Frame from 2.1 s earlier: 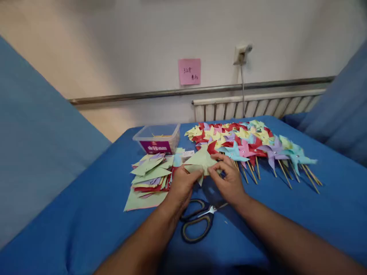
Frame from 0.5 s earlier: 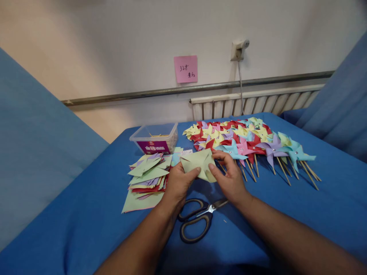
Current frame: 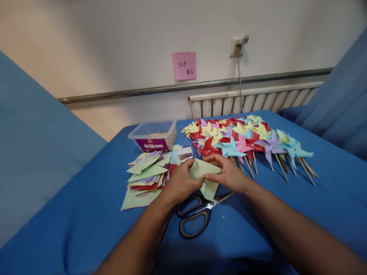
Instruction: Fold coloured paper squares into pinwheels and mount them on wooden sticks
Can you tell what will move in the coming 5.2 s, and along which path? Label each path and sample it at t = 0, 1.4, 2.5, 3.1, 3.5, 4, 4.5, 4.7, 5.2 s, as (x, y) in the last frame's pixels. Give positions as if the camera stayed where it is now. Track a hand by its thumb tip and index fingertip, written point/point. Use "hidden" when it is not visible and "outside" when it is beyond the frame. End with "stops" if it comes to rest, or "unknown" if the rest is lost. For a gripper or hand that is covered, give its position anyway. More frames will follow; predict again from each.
light green paper pinwheel: (205, 175) (193, 161) (196, 161) (198, 161) (198, 161) (199, 162) (199, 162) (202, 166) (202, 170)
left hand: (205, 178)/(204, 170) (195, 163)/(194, 160) (201, 165)/(196, 173) (204, 166)/(200, 173) (204, 165)/(199, 174) (206, 165)/(202, 173) (202, 165)/(200, 171) (200, 170)/(197, 172) (201, 174)/(204, 173)
right hand: (203, 178)/(204, 164) (202, 179)/(197, 175) (205, 169)/(207, 173) (206, 167)/(209, 171) (207, 167)/(209, 171) (207, 166)/(209, 172) (207, 162)/(209, 157) (210, 157)/(217, 138) (201, 172)/(200, 159)

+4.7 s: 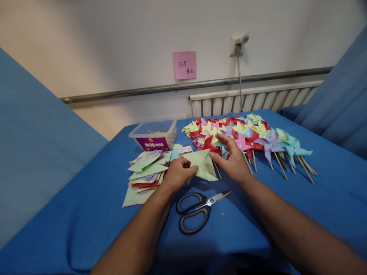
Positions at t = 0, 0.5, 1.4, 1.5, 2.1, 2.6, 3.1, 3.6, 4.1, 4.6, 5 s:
light green paper pinwheel: (201, 163) (202, 168) (203, 160) (202, 159) (193, 157) (197, 157) (198, 155) stops
left hand: (200, 168)/(197, 170) (200, 172)/(203, 171) (204, 164)/(203, 162) (202, 163)/(202, 161) (193, 159)/(191, 154) (199, 161)/(197, 156) (198, 161)/(197, 161) (202, 162)/(200, 160) (199, 162)/(198, 160) (201, 162)/(200, 160) (202, 163)/(200, 162)
right hand: (210, 155)/(216, 136) (200, 170)/(200, 157) (203, 159)/(208, 152) (203, 160)/(207, 151) (199, 171)/(197, 168) (204, 164)/(204, 166) (202, 166)/(203, 168) (206, 163)/(207, 167) (203, 166)/(204, 169) (204, 163)/(207, 168) (204, 162)/(206, 168)

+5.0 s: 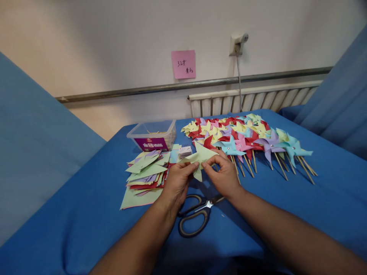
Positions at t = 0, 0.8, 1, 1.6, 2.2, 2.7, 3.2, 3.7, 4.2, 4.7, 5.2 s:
light green paper pinwheel: (200, 157) (203, 165) (204, 165) (203, 167) (204, 169) (205, 171) (205, 171) (206, 158) (207, 157) (198, 146) (199, 151)
left hand: (202, 164)/(200, 163) (207, 168)/(204, 171) (207, 168)/(205, 169) (209, 170)/(207, 168) (208, 172)/(205, 172) (208, 174)/(206, 173) (205, 174)/(202, 175) (210, 162)/(205, 158) (209, 158)/(205, 155) (197, 145)/(195, 142) (200, 151)/(197, 150)
right hand: (204, 163)/(206, 169) (204, 164)/(207, 154) (205, 162)/(209, 153) (203, 162)/(206, 156) (203, 168)/(203, 157) (204, 164)/(204, 161) (202, 169)/(205, 160) (208, 154)/(215, 150) (207, 154)/(213, 150) (214, 151)/(208, 142) (204, 160)/(203, 158)

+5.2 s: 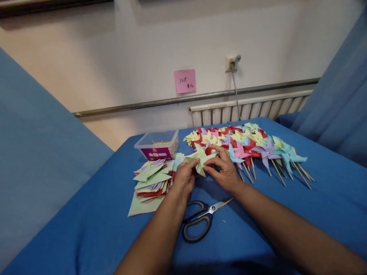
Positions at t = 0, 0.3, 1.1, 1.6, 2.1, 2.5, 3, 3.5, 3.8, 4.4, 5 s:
light green paper pinwheel: (201, 159) (203, 159) (205, 159) (206, 159) (206, 160) (206, 163) (208, 158) (192, 153) stops
left hand: (202, 159)/(199, 158) (205, 160)/(202, 158) (208, 162)/(204, 160) (209, 163)/(205, 159) (208, 162)/(205, 161) (209, 166)/(207, 163) (210, 165)/(208, 165) (193, 156)/(190, 158) (189, 155)/(185, 157) (190, 156)/(187, 158) (191, 156)/(188, 158)
right hand: (205, 168)/(205, 166) (208, 163)/(208, 166) (209, 163)/(212, 167) (209, 163)/(211, 167) (209, 163)/(212, 167) (207, 165)/(212, 156) (209, 162)/(215, 156) (204, 167)/(204, 165) (195, 179)/(192, 178) (196, 175)/(194, 176) (197, 176)/(193, 173)

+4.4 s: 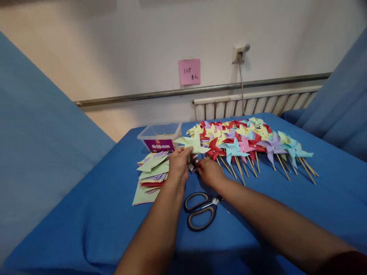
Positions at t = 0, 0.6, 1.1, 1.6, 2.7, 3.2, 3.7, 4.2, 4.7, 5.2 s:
right hand: (199, 167)/(197, 168) (200, 168)/(195, 165) (197, 169)/(195, 170) (196, 167)/(193, 168) (197, 163)/(197, 164) (198, 169)/(199, 173) (200, 183)/(200, 181) (202, 182)/(202, 182) (201, 181)/(199, 182) (201, 181)/(198, 182)

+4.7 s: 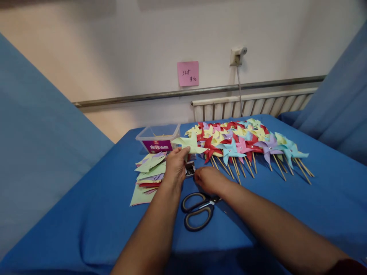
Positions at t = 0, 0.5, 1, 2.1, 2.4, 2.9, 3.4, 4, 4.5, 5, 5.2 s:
light green paper pinwheel: (190, 144) (191, 145) (191, 144) (191, 145) (190, 144) (191, 144) (190, 143) (190, 144) (190, 145) (202, 147) (202, 147)
small metal thumbtack: hidden hidden hidden hidden hidden hidden hidden hidden (192, 178) (204, 153) (205, 152)
left hand: (193, 147)/(189, 149) (193, 147)/(189, 148) (194, 147)/(190, 149) (193, 147)/(189, 150) (192, 147)/(188, 149) (192, 147)/(189, 148) (193, 146)/(188, 149) (193, 147)/(189, 147) (192, 148)/(189, 151) (204, 152)/(200, 155) (206, 153)/(202, 156)
right hand: (199, 181)/(197, 183) (199, 181)/(196, 182) (198, 181)/(196, 182) (200, 181)/(194, 179) (199, 178)/(194, 177) (199, 179)/(194, 178) (198, 179)/(194, 179) (198, 177)/(196, 178) (194, 178)/(193, 180) (208, 154)/(206, 156) (209, 153)/(207, 154)

